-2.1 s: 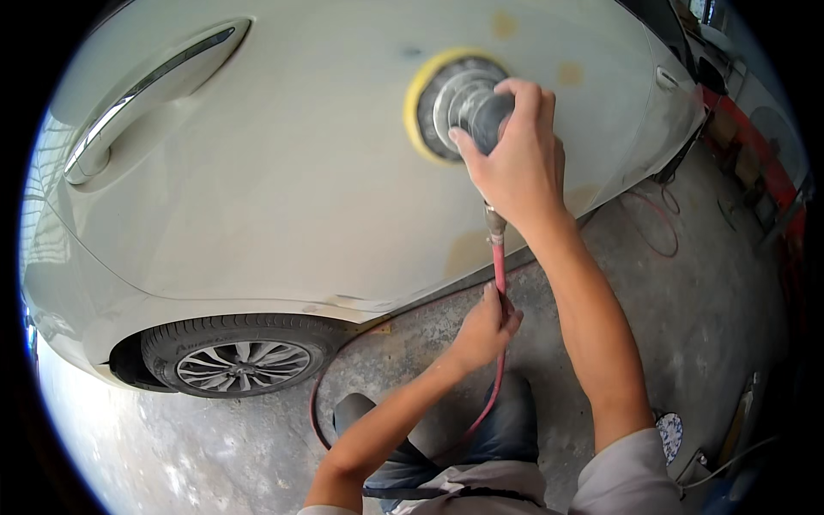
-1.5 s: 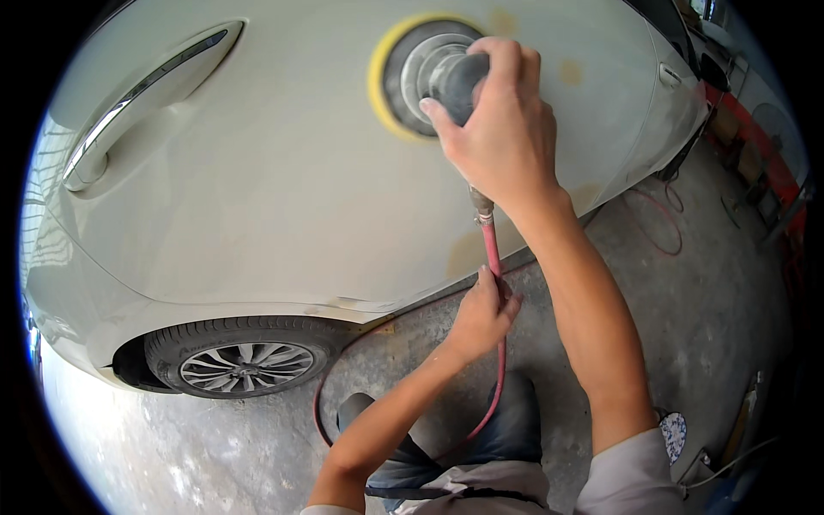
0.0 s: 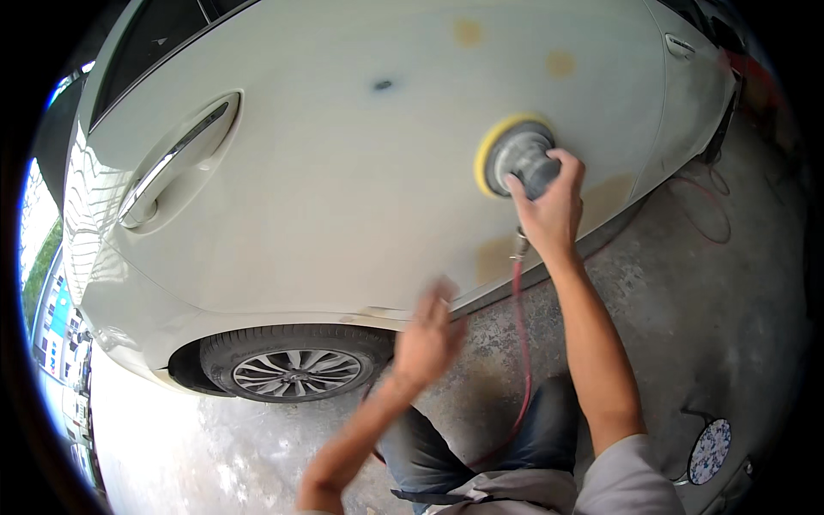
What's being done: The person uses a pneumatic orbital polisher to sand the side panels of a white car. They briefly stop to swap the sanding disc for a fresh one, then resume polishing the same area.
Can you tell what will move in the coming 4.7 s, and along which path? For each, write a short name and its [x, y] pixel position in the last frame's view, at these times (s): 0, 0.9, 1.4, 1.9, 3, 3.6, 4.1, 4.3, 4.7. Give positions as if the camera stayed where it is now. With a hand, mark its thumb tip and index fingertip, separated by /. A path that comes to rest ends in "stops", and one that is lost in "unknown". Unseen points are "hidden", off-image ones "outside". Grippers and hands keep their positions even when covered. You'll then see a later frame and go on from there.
pneumatic orbital sander: [523, 157] [366, 121] [556, 155] [358, 357] [519, 373] [516, 376] [542, 378] stops
red air hose: [525, 354] [530, 383] [541, 344] [349, 445] [358, 440] [359, 439] [516, 439] stops
worn beige sanding disc: [482, 154] [312, 123] [521, 148] [329, 359] [500, 363] [496, 370] [523, 368] stops
left hand: [462, 319]/[448, 281] [344, 292]/[323, 257] [357, 494]/[328, 489] [386, 473]/[355, 467] [392, 430]/[366, 417] [362, 382]/[324, 364] [324, 308]/[280, 286] [311, 294]/[264, 272] [307, 280]/[259, 262]
right hand: [514, 176]/[554, 151] [380, 160]/[372, 118] [551, 161]/[586, 154] [377, 372]/[361, 347] [517, 382]/[540, 352] [514, 386]/[535, 356] [539, 388]/[562, 358] stops

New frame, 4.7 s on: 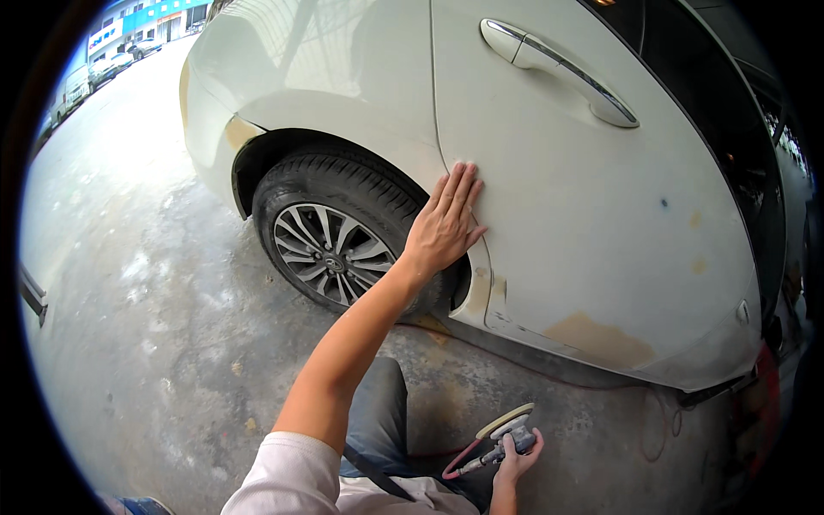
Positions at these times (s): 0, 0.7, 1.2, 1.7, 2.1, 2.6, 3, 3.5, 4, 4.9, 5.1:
pneumatic orbital sander: [512, 433] [524, 437] [526, 430] [532, 420] [551, 425] [565, 430] [579, 426] [652, 439] [669, 427] [720, 465] [728, 475]
red air hose: [453, 465] [461, 460] [475, 460] [475, 460] [494, 459] [528, 428] [545, 425] [621, 439] [639, 437] [712, 432] [717, 448]
worn beige sanding disc: [505, 418] [518, 423] [519, 416] [528, 401] [548, 411] [569, 420] [582, 417] [660, 430] [670, 414] [722, 459] [730, 470]
left hand: [486, 227]/[475, 179] [508, 171]/[491, 116] [544, 201]/[561, 155] [581, 271]/[618, 239] [631, 273]/[668, 259] [687, 299]/[711, 290] [685, 292]/[708, 283] [678, 275]/[698, 265] [668, 315]/[688, 292] [744, 456]/[750, 440] unknown
right hand: [506, 437]/[534, 429] [522, 441]/[544, 436] [520, 434]/[546, 433] [521, 424]/[549, 427] [551, 425]/[557, 429] [573, 431]/[562, 441] [586, 428]/[579, 435] [662, 442]/[660, 433] [673, 429]/[669, 421] [724, 471]/[721, 461] [732, 480]/[731, 469]

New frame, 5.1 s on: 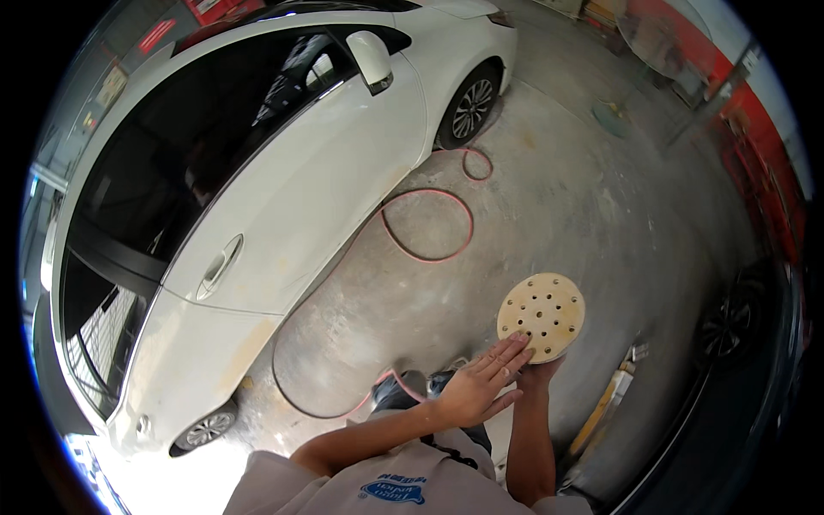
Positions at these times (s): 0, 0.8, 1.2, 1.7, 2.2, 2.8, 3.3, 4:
pneumatic orbital sander: [539, 332] [689, 191] [670, 100] [623, 52] [591, 32] [593, 59] [602, 83] [533, 54]
red air hose: [394, 377] [440, 322] [577, 192] [569, 95] [556, 32] [593, 94] [633, 116] [587, 88]
worn beige sanding disc: [541, 317] [681, 168] [665, 91] [618, 41] [595, 15] [597, 47] [607, 71] [560, 3]
left hand: [517, 390]/[530, 346] [676, 192]/[675, 214] [667, 106]/[676, 122] [622, 61]/[621, 61] [596, 37]/[588, 32] [599, 65]/[601, 65] [611, 89]/[611, 88] [545, 60]/[550, 63]
right hand: [563, 332]/[547, 310] [681, 180]/[677, 168] [651, 98]/[641, 94] [626, 39]/[617, 39] [604, 16]/[607, 17] [614, 44]/[620, 50] [627, 72]/[629, 78] [573, 14]/[574, 16]

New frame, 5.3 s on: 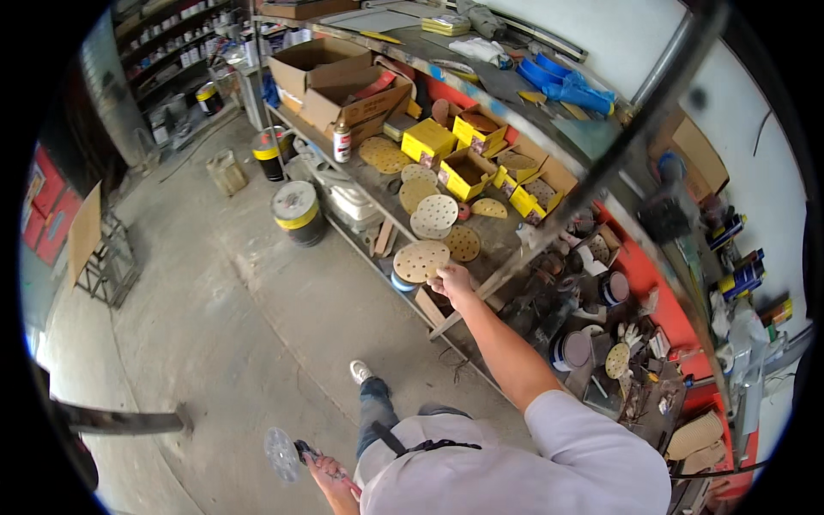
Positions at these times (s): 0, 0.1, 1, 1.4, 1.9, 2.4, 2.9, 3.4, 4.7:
pneumatic orbital sander: [286, 454] [279, 424] [308, 392] [313, 374] [316, 381] [340, 432] outside outside hidden
red air hose: [350, 485] [339, 468] hidden hidden hidden [382, 500] outside outside hidden
worn beige sanding disc: [421, 260] [429, 236] [429, 202] [429, 202] [429, 202] [429, 202] hidden hidden hidden
fresh yellow sanding disc: hidden hidden hidden hidden [574, 190] [394, 191] outside outside hidden
left hand: [299, 455]/[315, 458] [293, 430]/[308, 435] [329, 412]/[342, 413] [334, 390]/[345, 393] [339, 398]/[350, 401] [355, 465]/[377, 439] outside outside unknown
right hand: [436, 270]/[434, 271] [446, 248]/[444, 249] [551, 203]/[555, 201] [545, 201]/[551, 202] [583, 198]/[587, 203] [393, 207]/[383, 210] outside outside unknown

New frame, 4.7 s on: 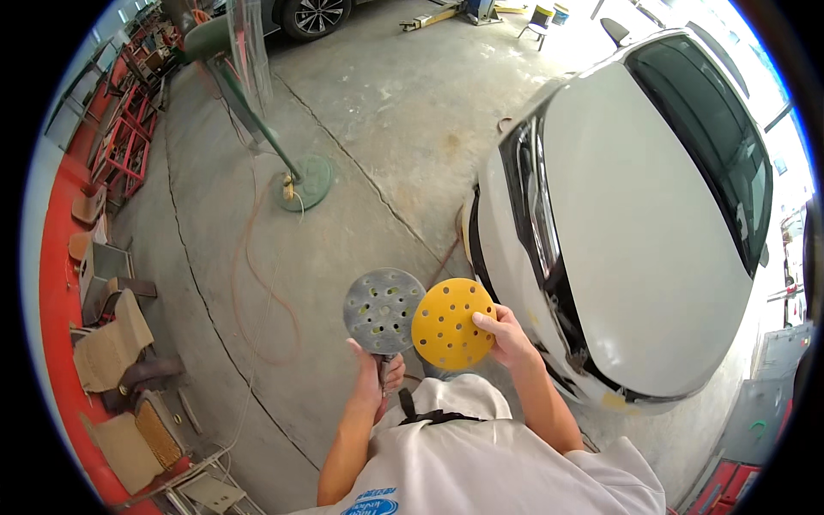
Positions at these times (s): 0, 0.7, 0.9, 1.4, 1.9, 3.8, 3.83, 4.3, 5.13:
pneumatic orbital sander: [385, 312] [377, 97] [379, 69] [414, 29] [465, 1] outside outside outside [607, 8]
red air hose: [452, 250] [478, 46] [476, 30] [490, 17] outside outside outside outside [619, 5]
fresh yellow sanding disc: [455, 323] [406, 83] [409, 56] [445, 18] outside outside outside outside [611, 6]
left hand: [346, 340]/[391, 368] [359, 103]/[394, 124] [367, 72]/[390, 92] [396, 26]/[413, 40] outside/[458, 9] outside outside outside outside
right hand: [474, 317]/[465, 311] [420, 75]/[424, 83] [420, 49]/[424, 52] [452, 13]/[451, 17] outside outside outside outside [603, 4]/[609, 11]

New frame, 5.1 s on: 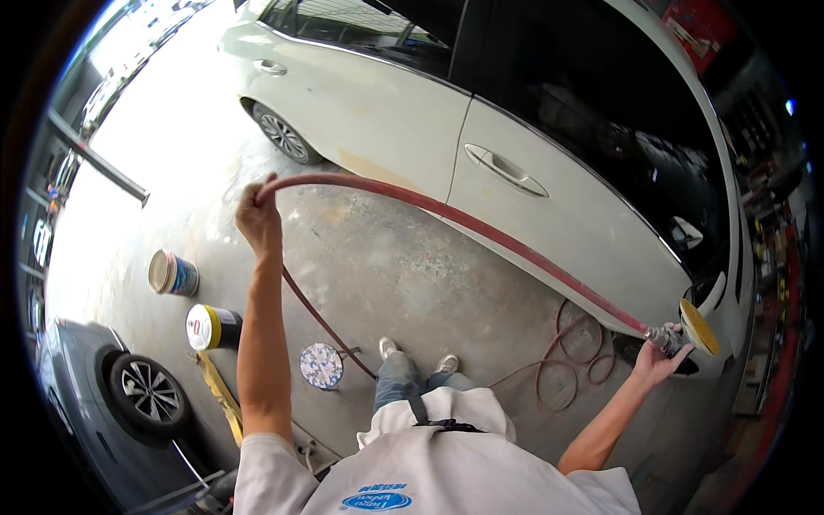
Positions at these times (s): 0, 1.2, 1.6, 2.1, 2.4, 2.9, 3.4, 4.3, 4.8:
pneumatic orbital sander: [686, 332] [547, 342] [491, 257] [466, 207] [466, 190] [460, 192] [476, 204] [515, 212] [555, 235]
red air hose: [418, 200] [432, 292] [412, 255] [401, 241] [403, 239] [404, 236] [416, 239] [428, 246] [441, 249]
fresh yellow sanding disc: [700, 327] [554, 330] [492, 242] [473, 193] [475, 173] [470, 176] [486, 188] [527, 195] [558, 216]
left hand: [271, 184]/[269, 197] [384, 252]/[385, 247] [455, 285]/[460, 273] [475, 250]/[477, 242] [471, 242]/[472, 234] [465, 240]/[465, 226] [474, 245]/[473, 228] [491, 253]/[488, 238] [498, 269]/[499, 257]
right hand: [689, 347]/[684, 326] [546, 339]/[558, 345] [481, 266]/[499, 266] [455, 212]/[464, 205] [451, 206]/[459, 195] [444, 201]/[456, 191] [462, 206]/[477, 197] [499, 221]/[518, 223] [542, 236]/[559, 244]

